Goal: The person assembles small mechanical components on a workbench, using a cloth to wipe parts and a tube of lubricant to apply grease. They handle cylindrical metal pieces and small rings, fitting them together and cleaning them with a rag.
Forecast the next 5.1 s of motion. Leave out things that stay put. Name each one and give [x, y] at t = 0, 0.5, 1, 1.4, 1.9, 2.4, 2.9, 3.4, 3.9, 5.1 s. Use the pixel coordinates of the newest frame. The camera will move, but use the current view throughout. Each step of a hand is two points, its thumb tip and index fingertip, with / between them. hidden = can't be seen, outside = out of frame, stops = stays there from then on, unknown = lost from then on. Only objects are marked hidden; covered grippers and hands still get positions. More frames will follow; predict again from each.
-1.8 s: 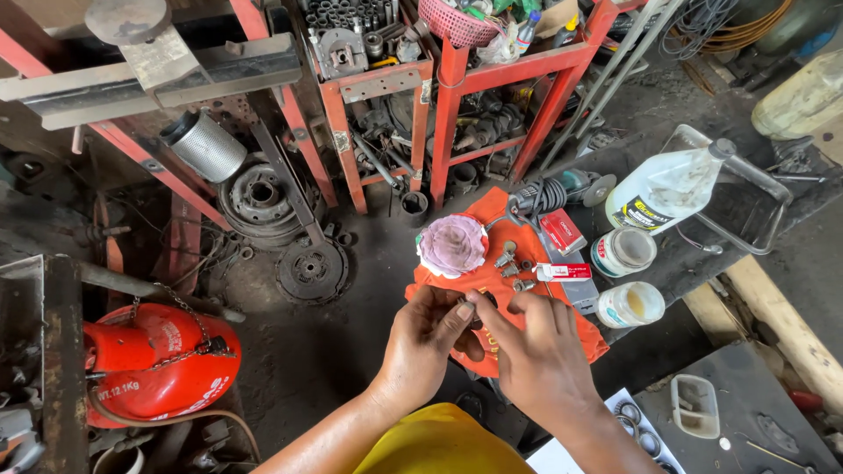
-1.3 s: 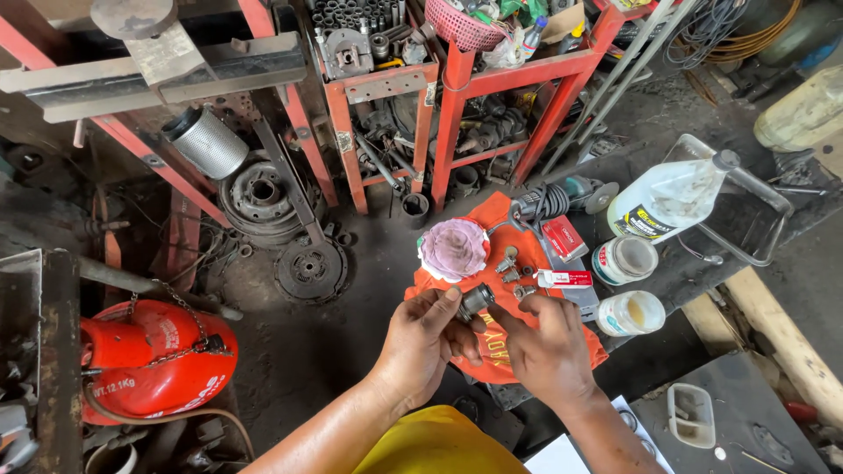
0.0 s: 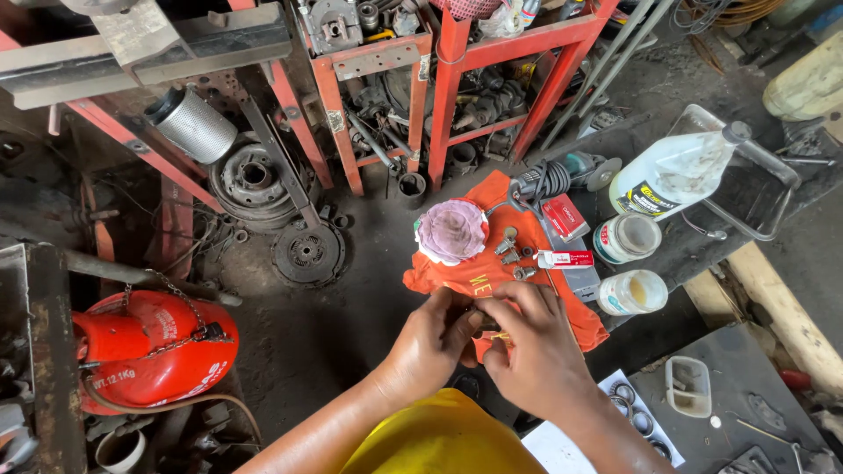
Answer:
metal piston with black seal: [479, 317] [477, 310] [481, 310] [482, 310] [492, 335] [499, 358] [515, 331] [550, 330] [533, 315] [549, 330]
left hand: [478, 314]/[473, 317] [463, 298]/[465, 318] [462, 303]/[473, 314] [471, 318]/[467, 306] [481, 351]/[478, 321] [493, 352]/[491, 338] [512, 331]/[506, 326] [538, 323]/[542, 326] [532, 315]/[529, 308] [539, 320]/[538, 330]
right hand: [503, 343]/[478, 307] [491, 321]/[475, 311] [509, 351]/[499, 320] [506, 382]/[484, 325] [514, 382]/[491, 356] [510, 387]/[495, 345] [538, 368]/[562, 338] [544, 333]/[565, 304] stops

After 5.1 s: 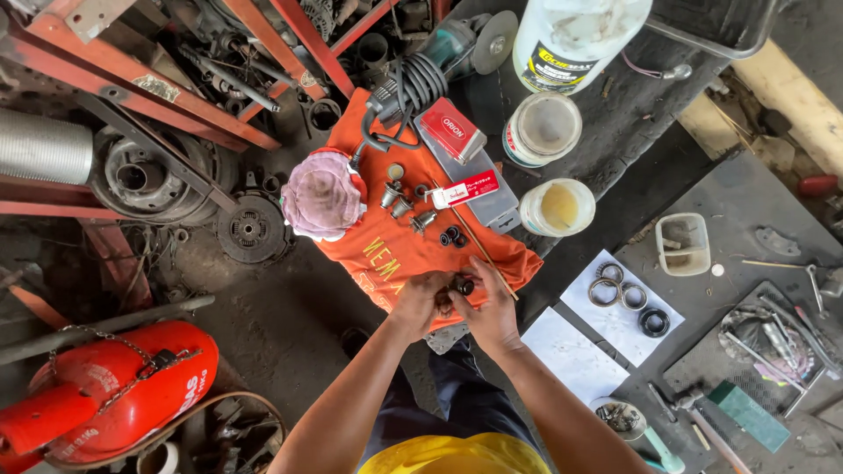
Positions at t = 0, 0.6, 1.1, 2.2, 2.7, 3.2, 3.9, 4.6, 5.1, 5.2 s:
metal piston with black seal: [461, 284] [455, 267] [449, 258] stops
cylindrical metal piston: [423, 221] [423, 221] [423, 221] [423, 221] [427, 217] [420, 302] [368, 381] [361, 368] [355, 349] [354, 356]
left hand: [450, 274]/[452, 285] [422, 260]/[431, 276] [363, 334]/[372, 349] [425, 322]/[395, 312] [429, 231]/[417, 213] [412, 303]/[419, 314] [373, 391]/[376, 390] [371, 378]/[369, 379] [367, 372]/[365, 364] [365, 380]/[362, 372]
right hand: [452, 292]/[473, 254] [448, 275]/[460, 245] [445, 267]/[459, 241] [486, 336]/[487, 311] [515, 363]/[519, 336] [502, 344]/[501, 320] [589, 226]/[559, 207] [584, 234]/[565, 202] [605, 259]/[613, 215] [561, 302]/[565, 251]

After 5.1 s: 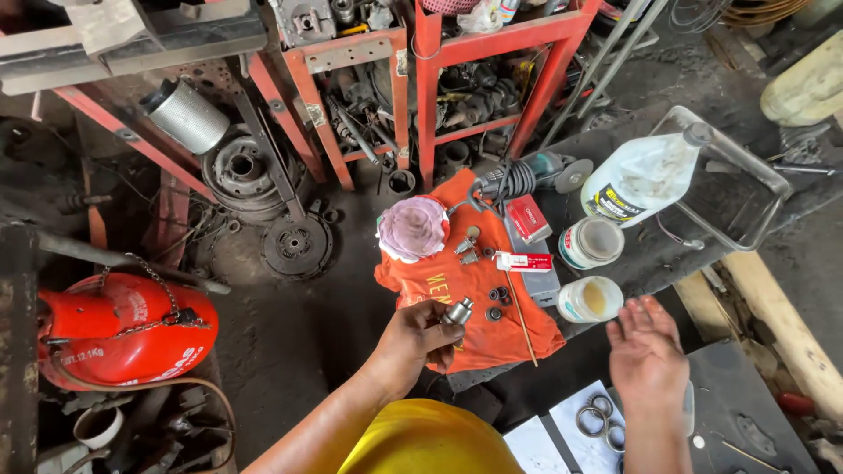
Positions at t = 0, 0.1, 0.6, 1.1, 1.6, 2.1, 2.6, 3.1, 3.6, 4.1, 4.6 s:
cylindrical metal piston: [456, 313] [460, 313] [409, 311] [352, 299] [334, 303] [346, 321] [341, 317] [341, 313] [346, 307] [342, 339] [345, 393]
left hand: [460, 331]/[456, 328] [465, 331]/[459, 328] [413, 330]/[414, 327] [359, 321]/[354, 305] [336, 320]/[338, 316] [344, 340]/[347, 314] [335, 339]/[340, 316] [338, 322]/[341, 323] [333, 298]/[329, 324] [338, 350]/[349, 343] [349, 407]/[354, 386]
right hand: [633, 331]/[645, 301] [604, 337]/[617, 302] [440, 337]/[429, 303] [384, 329]/[369, 294] [353, 323]/[345, 295] [401, 311]/[363, 297] [381, 298]/[359, 305] [390, 306]/[351, 297] [402, 301]/[367, 289] [522, 325]/[525, 307] [490, 297]/[489, 277]

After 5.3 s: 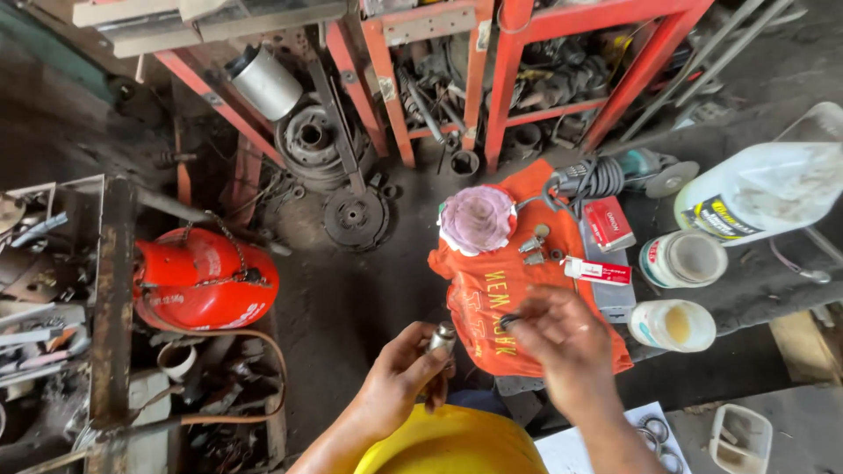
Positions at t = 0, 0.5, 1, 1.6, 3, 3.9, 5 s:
cylindrical metal piston: [440, 342] [425, 315] [386, 331] [374, 347] [400, 337] [396, 298] [417, 313]
small black rubber seal ring: [508, 323] [432, 310] [373, 322] [358, 335] [396, 332] [393, 290] [421, 310]
left hand: [444, 346]/[446, 349] [430, 328]/[430, 324] [389, 310]/[388, 336] [369, 316]/[400, 335] [404, 310]/[414, 338] [402, 314]/[389, 322] [414, 341]/[399, 315]
right hand: [514, 325]/[530, 291] [447, 320]/[475, 286] [390, 333]/[406, 285] [389, 343]/[414, 285] [423, 331]/[439, 263] [453, 314]/[416, 288] [469, 308]/[414, 295]

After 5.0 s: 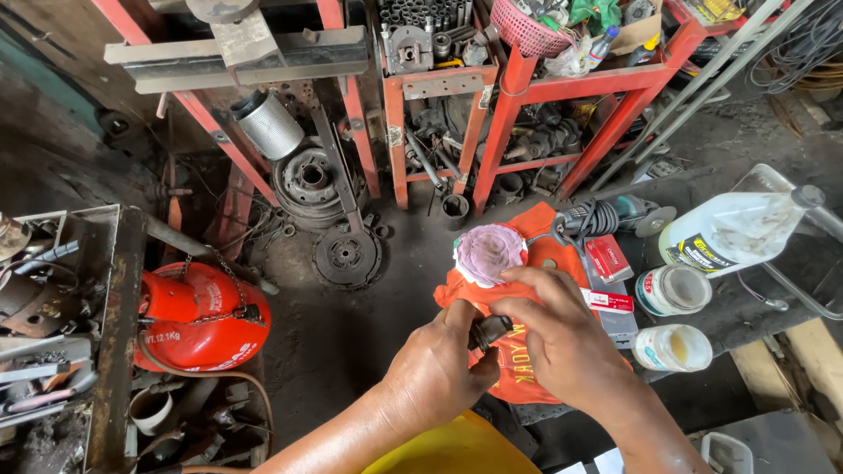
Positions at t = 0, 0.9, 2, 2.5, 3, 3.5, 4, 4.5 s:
cylindrical metal piston: [489, 330] [496, 325] [512, 342] [516, 341] [519, 336] [524, 317] [524, 311] [502, 315]
small black rubber seal ring: [503, 324] [507, 308] [533, 339] [536, 339] [540, 331] [541, 313] [539, 304] [518, 309]
left hand: [488, 357]/[471, 333] [481, 312]/[498, 341] [514, 374]/[503, 324] [514, 375]/[502, 327] [522, 368]/[503, 328] [514, 322]/[500, 324] [505, 313]/[502, 326] [499, 339]/[489, 303]
right hand: [544, 322]/[497, 310] [561, 325]/[517, 314] [538, 358]/[527, 319] [568, 355]/[557, 365] [576, 337]/[530, 330] [571, 330]/[529, 321] [548, 367]/[530, 320] [548, 383]/[520, 330]

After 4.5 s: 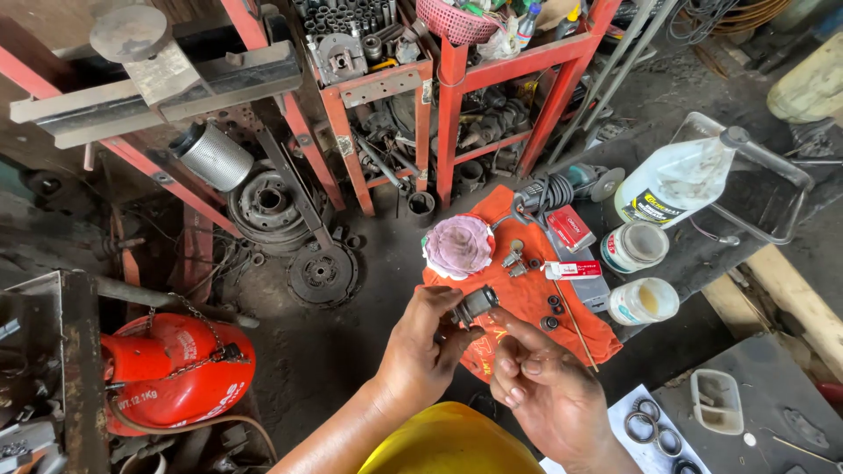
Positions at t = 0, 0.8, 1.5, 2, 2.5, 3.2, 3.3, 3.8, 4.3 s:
cylindrical metal piston: [474, 307] [472, 333] [436, 319] [351, 360] [318, 416] [345, 341] [355, 325] [375, 332] [381, 319]
small black rubber seal ring: [489, 298] [491, 328] [452, 310] [363, 347] [325, 401] [356, 327] [367, 310] [378, 307] [394, 304]
pink and white rag: [458, 246] [458, 246] [458, 246] [458, 246] [455, 237] [489, 278] [473, 305] [404, 292] [452, 298]
left hand: [476, 331]/[459, 297] [474, 363]/[459, 320] [439, 340]/[423, 320] [356, 374]/[346, 365] [326, 428]/[310, 419] [345, 357]/[337, 348] [363, 343]/[346, 334] [393, 355]/[367, 323] [382, 340]/[372, 332]
right hand: [528, 364]/[494, 318] [521, 345]/[482, 339] [507, 351]/[480, 326] [507, 306]/[471, 287] [449, 266]/[450, 236] [490, 238]/[484, 236] [475, 259]/[469, 250] [409, 320]/[425, 254] [458, 307]/[475, 262]

